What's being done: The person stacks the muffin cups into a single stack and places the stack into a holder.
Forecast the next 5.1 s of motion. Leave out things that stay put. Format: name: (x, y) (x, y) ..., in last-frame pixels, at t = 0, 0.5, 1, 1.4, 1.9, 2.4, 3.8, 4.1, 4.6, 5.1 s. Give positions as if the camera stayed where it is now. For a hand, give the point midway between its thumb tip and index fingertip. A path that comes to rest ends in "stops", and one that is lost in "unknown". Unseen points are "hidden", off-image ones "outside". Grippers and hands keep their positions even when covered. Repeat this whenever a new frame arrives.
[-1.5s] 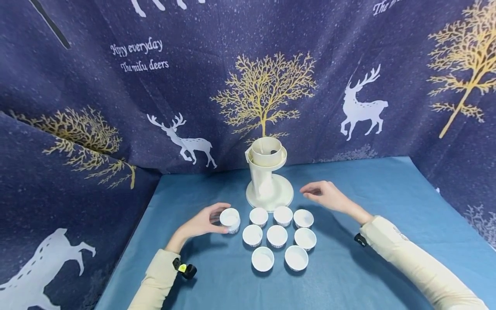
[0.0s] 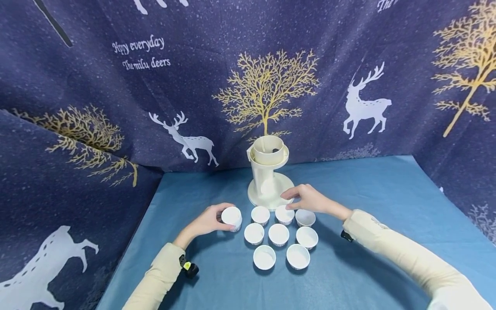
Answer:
right hand: (283, 203) (277, 203) (273, 206) (270, 209) (266, 212) (262, 213) (257, 218) (257, 214) (254, 210) (251, 209)

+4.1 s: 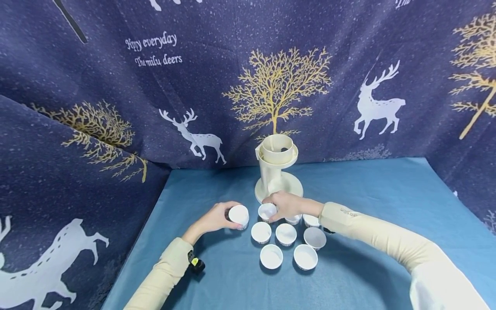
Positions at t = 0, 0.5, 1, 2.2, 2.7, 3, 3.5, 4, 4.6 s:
white muffin cup: (267, 212) (266, 209) (264, 208) (256, 208) (252, 209) (251, 207) (247, 209) (241, 210) (237, 211)
right hand: (264, 214) (262, 209) (259, 208) (252, 210) (248, 211) (247, 210) (242, 210) (238, 210) (235, 211)

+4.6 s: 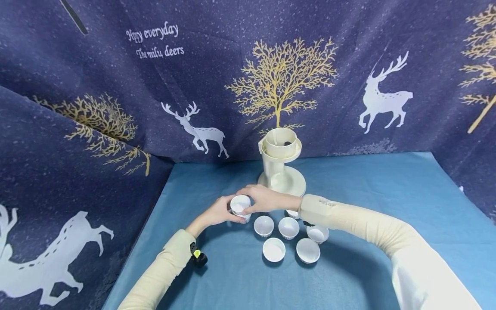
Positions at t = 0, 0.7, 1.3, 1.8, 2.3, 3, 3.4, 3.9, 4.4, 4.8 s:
right hand: (237, 206) (241, 209) (246, 201) (255, 205) (261, 208) (266, 212) (267, 215) (266, 224) (263, 226) (262, 227)

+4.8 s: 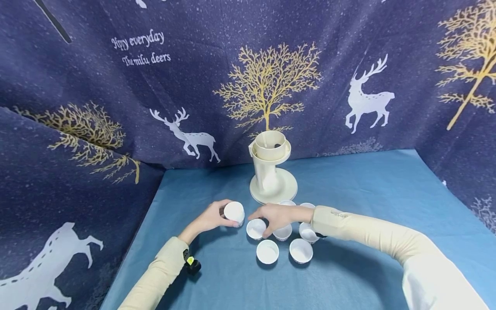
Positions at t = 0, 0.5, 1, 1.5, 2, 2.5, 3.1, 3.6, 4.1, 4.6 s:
white muffin cup: (257, 229) (257, 230) (256, 230) (253, 224) (250, 219) (249, 214) (248, 210) (243, 205) (236, 205) (231, 207)
right hand: (254, 229) (254, 228) (254, 231) (251, 226) (247, 222) (245, 217) (244, 212) (238, 208) (234, 206) (228, 209)

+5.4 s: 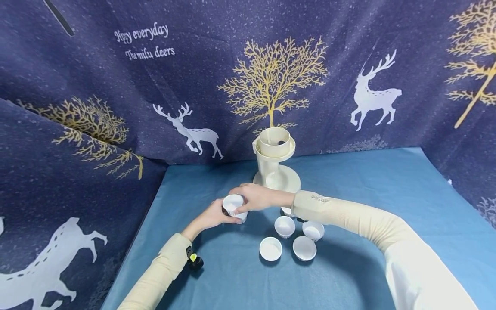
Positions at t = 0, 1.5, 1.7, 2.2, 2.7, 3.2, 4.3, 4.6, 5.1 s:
right hand: (231, 207) (237, 208) (240, 208) (241, 203) (245, 207) (247, 213) (259, 234) (263, 238) (268, 245)

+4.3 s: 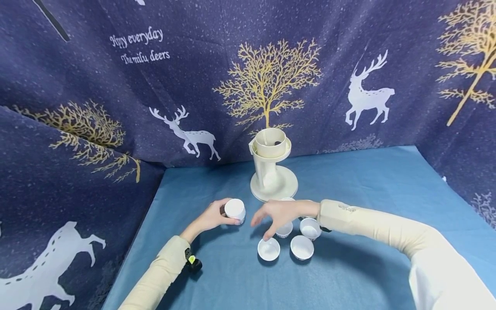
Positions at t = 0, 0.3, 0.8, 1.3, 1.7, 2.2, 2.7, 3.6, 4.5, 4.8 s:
white muffin cup: (268, 250) (268, 250) (268, 250) (268, 250) (268, 250) (269, 249) (268, 247) (263, 240) (261, 233) (261, 229)
right hand: (257, 234) (261, 238) (266, 245) (267, 250) (268, 251) (267, 252) (265, 252) (260, 243) (258, 235) (258, 231)

